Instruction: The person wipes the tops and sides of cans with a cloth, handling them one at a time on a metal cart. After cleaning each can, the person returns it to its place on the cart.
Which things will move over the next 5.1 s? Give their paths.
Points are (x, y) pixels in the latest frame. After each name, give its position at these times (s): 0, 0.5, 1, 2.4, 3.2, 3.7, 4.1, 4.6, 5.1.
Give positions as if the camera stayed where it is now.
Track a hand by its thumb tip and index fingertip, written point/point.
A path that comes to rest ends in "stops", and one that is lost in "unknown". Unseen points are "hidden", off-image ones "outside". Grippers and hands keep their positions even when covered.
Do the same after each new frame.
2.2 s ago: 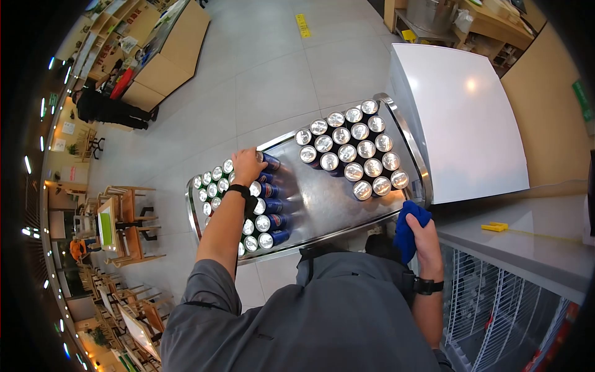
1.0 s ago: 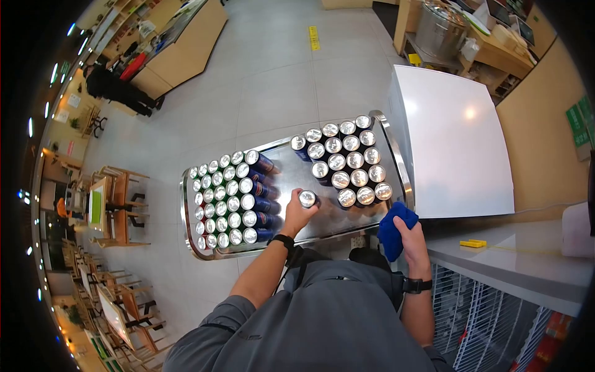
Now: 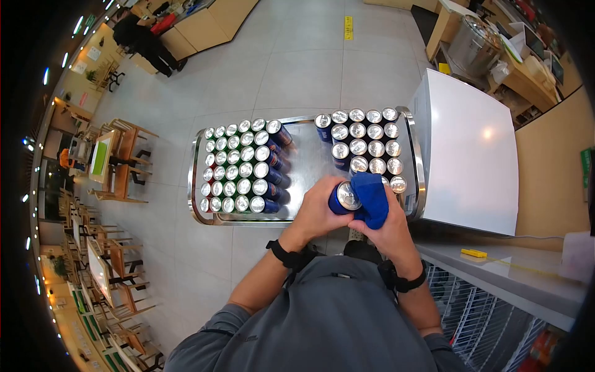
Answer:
blue cleaning cloth: (371, 198) (345, 210) (351, 211) (349, 214) (362, 224) (388, 206) (355, 219) (366, 230) (369, 251)
blue Pepsi can: (344, 198) (335, 204) (336, 207) (331, 210) (336, 210) (350, 219) (336, 192) (353, 201) (366, 225)
left hand: (351, 213)/(347, 184) (345, 221)/(338, 187) (341, 222)/(335, 192) (339, 231)/(330, 198) (343, 232)/(331, 197) (353, 247)/(356, 204) (347, 204)/(340, 169) (366, 215)/(352, 178) (376, 242)/(371, 203)
right hand: (354, 223)/(371, 185) (335, 233)/(344, 211) (334, 231)/(352, 210) (333, 235)/(347, 212) (360, 215)/(365, 206) (400, 203)/(393, 198) (350, 231)/(352, 209) (377, 220)/(356, 189) (367, 204)/(351, 198)

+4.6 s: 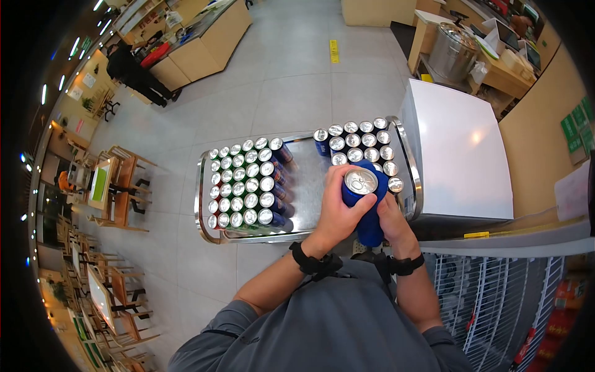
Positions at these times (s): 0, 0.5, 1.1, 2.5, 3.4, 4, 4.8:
blue cleaning cloth: (374, 214) (379, 237) (373, 231) (374, 209) (366, 232) (366, 216) (363, 218)
blue Pepsi can: (359, 189) (373, 209) (367, 194) (364, 184) (367, 195) (355, 176) (333, 174)
left hand: (372, 196)/(356, 166) (384, 220)/(375, 185) (382, 210)/(362, 169) (384, 204)/(360, 156) (382, 207)/(372, 172) (366, 188)/(346, 150) (328, 162)/(326, 150)
right hand: (382, 200)/(359, 181) (371, 194)/(356, 192) (370, 189)/(356, 187) (391, 167)/(360, 167) (366, 187)/(353, 183) (371, 181)/(354, 186) (368, 184)/(353, 196)

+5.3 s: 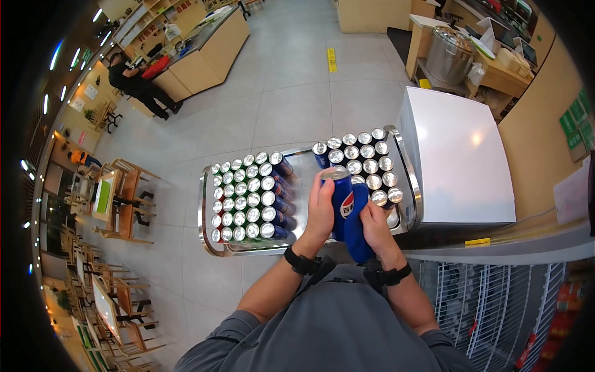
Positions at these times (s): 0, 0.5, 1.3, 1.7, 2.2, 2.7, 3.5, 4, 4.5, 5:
blue cleaning cloth: (358, 226) (372, 212) (383, 212) (388, 216) (385, 214) (388, 215) (385, 216) (351, 210) (348, 206) (344, 206)
blue Pepsi can: (341, 198) (358, 202) (288, 176) (283, 175) stops
blue Pepsi can: (322, 153) (322, 153) (322, 153) (322, 153) (322, 153) (321, 149) (316, 197) (317, 207) (337, 204) (338, 208)
left hand: (325, 178)/(336, 168) (373, 222)/(361, 176) (295, 179)/(284, 168) (289, 180)/(279, 166) (286, 179)/(279, 162) (321, 161)/(311, 139) (325, 202)/(313, 190) (329, 217)/(320, 198) (351, 216)/(342, 192) (353, 217)/(347, 195)
right hand: (359, 202)/(348, 203) (378, 192)/(364, 187) (394, 192)/(392, 202) (401, 198)/(397, 204) (398, 196)/(395, 201) (395, 201)/(396, 203) (389, 202)/(388, 202) (351, 202)/(353, 194) (346, 219)/(352, 199) (345, 215)/(351, 196)

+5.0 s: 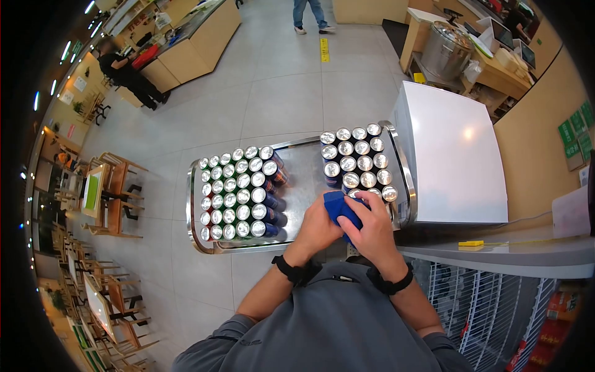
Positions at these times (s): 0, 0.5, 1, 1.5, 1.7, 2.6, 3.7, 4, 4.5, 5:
blue cleaning cloth: (340, 210) (349, 227) (353, 230) (371, 193) (345, 199) (360, 202) (362, 205) (361, 203) (379, 188) (374, 194)
blue Pepsi can: (334, 212) (337, 200) (340, 198) (337, 199) (331, 191) (343, 193) (345, 205) (350, 207) (359, 202) (347, 206)
left hand: (350, 221)/(344, 198) (352, 210)/(338, 184) (355, 208)/(345, 180) (348, 194)/(341, 176) (349, 193)/(339, 172) (362, 204)/(336, 175) (339, 192)/(341, 174) (348, 195)/(345, 172) (376, 222)/(349, 173) (363, 214)/(354, 175)
right hand: (342, 220)/(348, 200) (360, 198)/(350, 183) (360, 198)/(356, 199) (393, 193)/(371, 178) (361, 194)/(355, 175) (357, 190)/(347, 189) (355, 203)/(346, 187) (364, 193)/(354, 183) (377, 181)/(357, 176) (371, 180)/(344, 177)

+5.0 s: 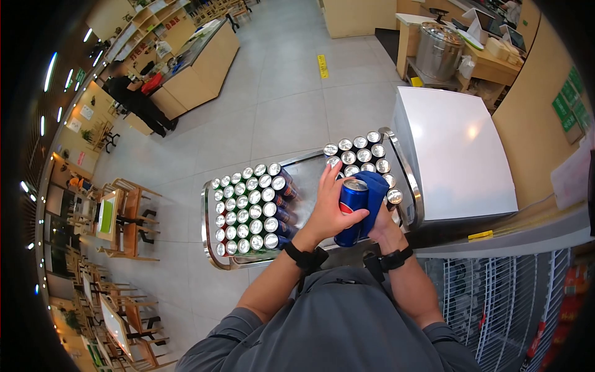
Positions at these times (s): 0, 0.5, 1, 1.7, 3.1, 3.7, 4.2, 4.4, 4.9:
blue cleaning cloth: (375, 195) (358, 220) (349, 228) (394, 225) (422, 239) (369, 233) (322, 251) (331, 249) (367, 237)
blue Pepsi can: (351, 209) (345, 205) (324, 213) (286, 199) stops
blue Pepsi can: (338, 178) (338, 178) (338, 178) (338, 178) (339, 193) (325, 224) (300, 255) (307, 254) (349, 237)
left hand: (365, 214)/(353, 179) (353, 213)/(343, 178) (331, 224)/(322, 190) (290, 204)/(280, 190) (342, 200)/(329, 191) (336, 235)/(331, 214) (315, 265)/(316, 237) (325, 262)/(323, 235) (352, 251)/(355, 223)
right hand: (370, 182)/(345, 182) (347, 191)/(330, 196) (344, 210)/(338, 215) (405, 207)/(393, 206) (433, 229)/(429, 222) (368, 232)/(367, 221) (309, 254)/(323, 244) (321, 245)/(332, 240) (356, 242)/(357, 231)

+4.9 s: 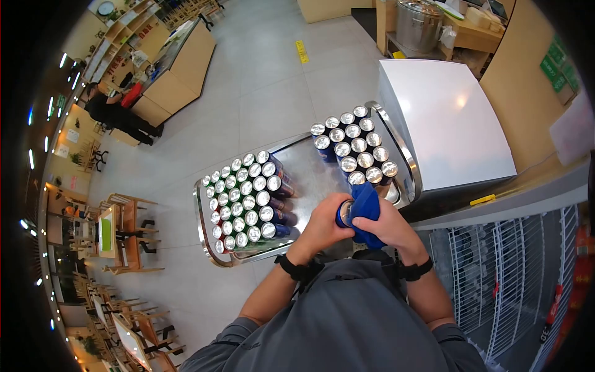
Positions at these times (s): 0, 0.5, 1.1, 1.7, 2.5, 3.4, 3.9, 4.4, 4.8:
blue cleaning cloth: (366, 212) (373, 187) (370, 195) (375, 183) (393, 157) (379, 198) (371, 218) (363, 202) (357, 209)
blue Pepsi can: (347, 214) (353, 195) (360, 177) (366, 156) (375, 163) (398, 204) (357, 176) (329, 183) (326, 191)
left hand: (352, 229)/(351, 200) (363, 212)/(353, 183) (368, 198)/(355, 161) (351, 162)/(354, 156) (381, 172)/(360, 147) (398, 220)/(401, 180) (365, 182)/(347, 160) (306, 164)/(327, 163) (304, 168)/(325, 174)
right hand: (355, 219)/(354, 207) (367, 182)/(360, 180) (372, 175)/(353, 175) (366, 188)/(361, 173) (388, 149)/(379, 146) (385, 188)/(368, 180) (370, 177)/(360, 179) (354, 213)/(356, 187) (350, 224)/(351, 201)

